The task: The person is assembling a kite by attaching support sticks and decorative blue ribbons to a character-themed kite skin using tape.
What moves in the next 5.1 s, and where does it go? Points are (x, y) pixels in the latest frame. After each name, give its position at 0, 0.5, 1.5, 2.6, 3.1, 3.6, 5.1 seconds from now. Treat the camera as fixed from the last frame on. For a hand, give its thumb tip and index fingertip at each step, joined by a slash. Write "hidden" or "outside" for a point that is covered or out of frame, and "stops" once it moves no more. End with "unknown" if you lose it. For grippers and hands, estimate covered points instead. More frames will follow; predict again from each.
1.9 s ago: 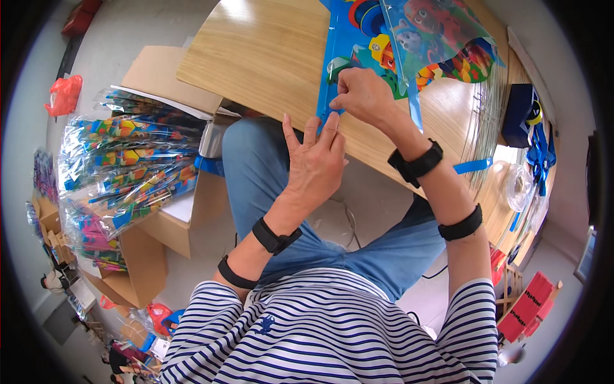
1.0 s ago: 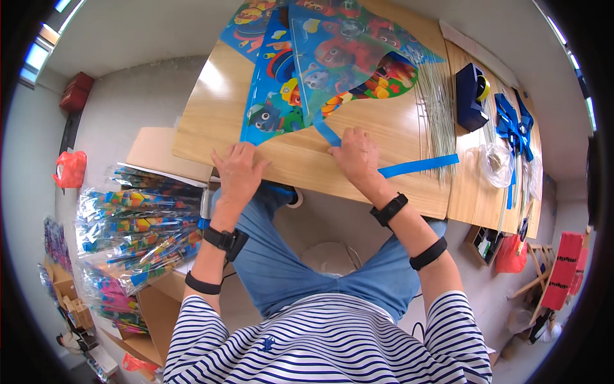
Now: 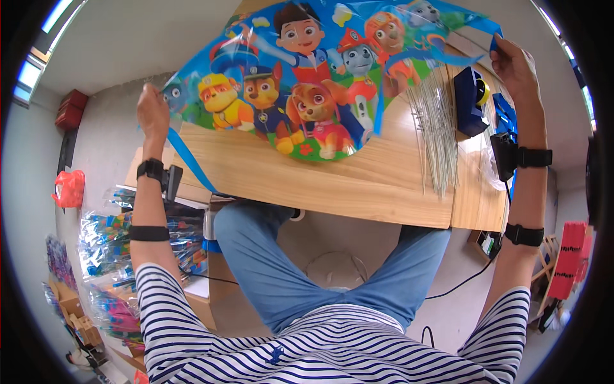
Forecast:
cartoon-printed kite skin: (307, 82) (321, 79) (320, 108) (305, 108) (346, 117) (337, 105) (335, 89)
left hand: (159, 95)/(158, 94) (233, 68)/(227, 56) (336, 162)/(334, 127) (290, 168)/(286, 120) (335, 167)/(335, 122) (338, 150)/(334, 107) (442, 188)/(440, 180)
right hand: (493, 35)/(493, 39) (431, 49)/(428, 53) (459, 139)/(460, 133) (446, 115)/(448, 107) (498, 108)/(497, 104) (357, 171)/(366, 146) (500, 136)/(496, 130)

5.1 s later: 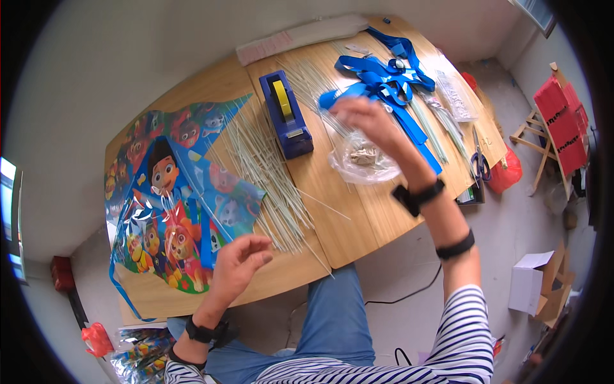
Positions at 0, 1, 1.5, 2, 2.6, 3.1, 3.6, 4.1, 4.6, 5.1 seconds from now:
long blue ribbon: (331, 98) (184, 315) (157, 330) (177, 347) (173, 350) (178, 352) (188, 350) (192, 358) (204, 356) (201, 352)
bunch of blue ribbons: (345, 94) (190, 318) (164, 334) (183, 349) (179, 354) (186, 356) (195, 354) (201, 362) (263, 358) (229, 375)
left hand: (271, 255)/(271, 245) (175, 335)/(168, 328) (155, 339)/(144, 332) (149, 336)/(135, 326) (162, 350)/(149, 333) (161, 345)/(154, 335) (168, 352)/(157, 330) (151, 341)/(136, 334) (116, 326)/(106, 317) (183, 346)/(174, 332)
right hand: (342, 122)/(336, 118) (242, 317)/(218, 299) (187, 345)/(185, 341) (201, 349)/(202, 343) (181, 356)/(191, 359) (184, 356)/(195, 357) (196, 350)/(209, 354) (213, 367)/(223, 351) (375, 336)/(363, 315) (206, 357)/(196, 340)

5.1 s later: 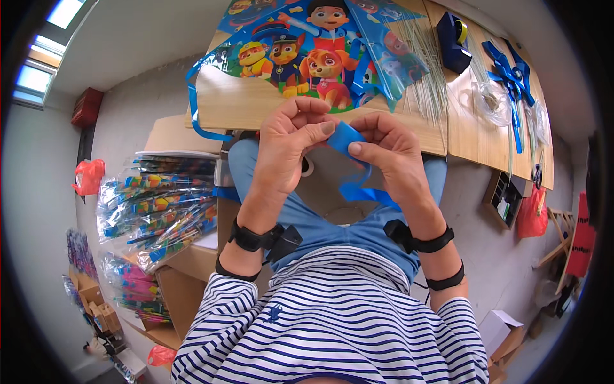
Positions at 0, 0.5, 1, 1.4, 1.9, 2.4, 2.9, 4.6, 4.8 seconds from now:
long blue ribbon: (345, 142) (347, 147) (354, 128) (365, 151) (353, 150) (412, 114) (386, 140) (298, 139) (299, 143)
bunch of blue ribbons: (357, 187) (368, 190) (360, 133) (373, 175) (369, 178) (439, 89) (459, 140) (316, 149) (308, 157)
left hand: (331, 124)/(325, 106) (337, 136)/(332, 116) (330, 113)/(329, 103) (345, 131)/(348, 106) (330, 121)/(327, 106) (373, 157)/(378, 152) (268, 149)/(265, 142) (270, 130)/(270, 114) (282, 126)/(279, 107)
right hand: (351, 149)/(349, 125) (354, 152)/(354, 128) (361, 146)/(354, 132) (367, 143)/(348, 160) (360, 154)/(350, 172) (486, 47)/(464, 39) (552, 144)/(547, 132) (328, 165)/(330, 164) (323, 175)/(325, 165)

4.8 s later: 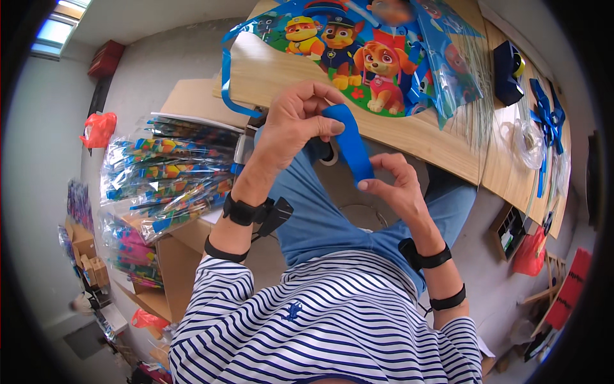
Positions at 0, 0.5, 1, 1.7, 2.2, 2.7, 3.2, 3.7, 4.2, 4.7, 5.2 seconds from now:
long blue ribbon: (350, 144) (361, 143) (373, 142) (368, 145) (378, 142) (349, 131) (356, 211) (385, 225) (396, 221) (392, 190) (392, 165)
bunch of blue ribbons: (358, 161) (359, 161) (365, 172) (375, 164) (387, 171) (425, 167) (473, 213) (465, 226) (542, 214) outside outside
left hand: (341, 124)/(340, 101) (362, 139)/(362, 106) (369, 135)/(365, 106) (357, 117)/(360, 102) (365, 126)/(370, 102) (261, 89)/(257, 78) (180, 168)/(180, 169) (351, 216)/(358, 196) (352, 208)/(351, 206) (365, 195)/(356, 198) (371, 163)/(368, 168)
right hand: (365, 181)/(368, 171) (357, 159)/(361, 157) (357, 155)/(360, 151) (367, 154)/(367, 159) (380, 144)/(372, 158) (420, 159)/(409, 160) (492, 229)/(491, 229) (483, 246)/(484, 244) (542, 210)/(542, 207) outside (412, 26)/(409, 17)

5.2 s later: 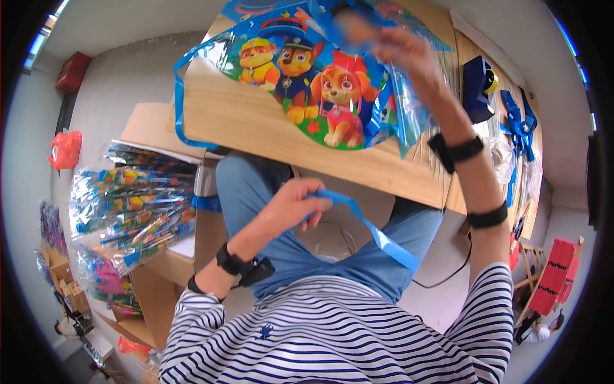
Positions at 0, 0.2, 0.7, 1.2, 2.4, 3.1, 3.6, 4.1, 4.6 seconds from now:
long blue ribbon: (350, 204) (327, 181) (286, 200) (286, 203) (314, 211) (329, 199) (338, 197) stops
left hand: (329, 203)/(325, 208) (330, 194)/(328, 197) (195, 191)/(196, 187) (274, 145)/(274, 147) (324, 177)/(327, 154) (330, 179)/(330, 151) stops
right hand: (377, 53)/(375, 40) (335, 187)/(325, 168) (397, 196)/(404, 187) (285, 202)/(287, 174) (306, 199)/(301, 195) (336, 199)/(337, 188) (349, 185)/(350, 180) (349, 163)/(342, 146) (345, 163)/(337, 144)

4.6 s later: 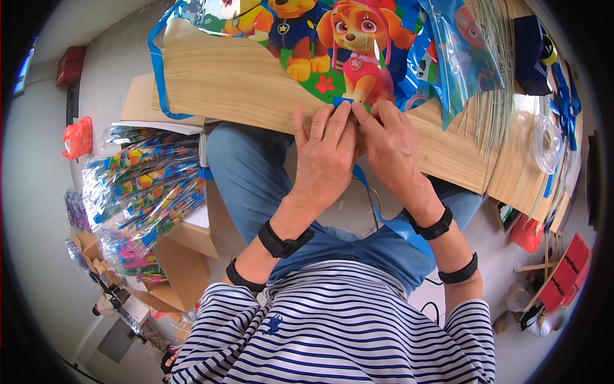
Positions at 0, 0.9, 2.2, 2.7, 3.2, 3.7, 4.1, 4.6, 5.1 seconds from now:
long blue ribbon: (361, 177) (359, 174) (357, 172) (356, 172) (363, 186) (375, 200) (380, 199) stops
left hand: (353, 147)/(351, 117) (348, 151)/(351, 117) (342, 154)/(350, 120) (343, 153)/(348, 120) (345, 153)/(346, 120) (339, 149)/(341, 116) stops
right hand: (369, 131)/(359, 106) (369, 136)/(358, 106) (361, 135)/(356, 104) (358, 133)/(354, 104) (457, 159)/(460, 137) (534, 219)/(532, 212) (546, 81)/(544, 80) (536, 89)/(535, 87) (531, 88)/(527, 86)

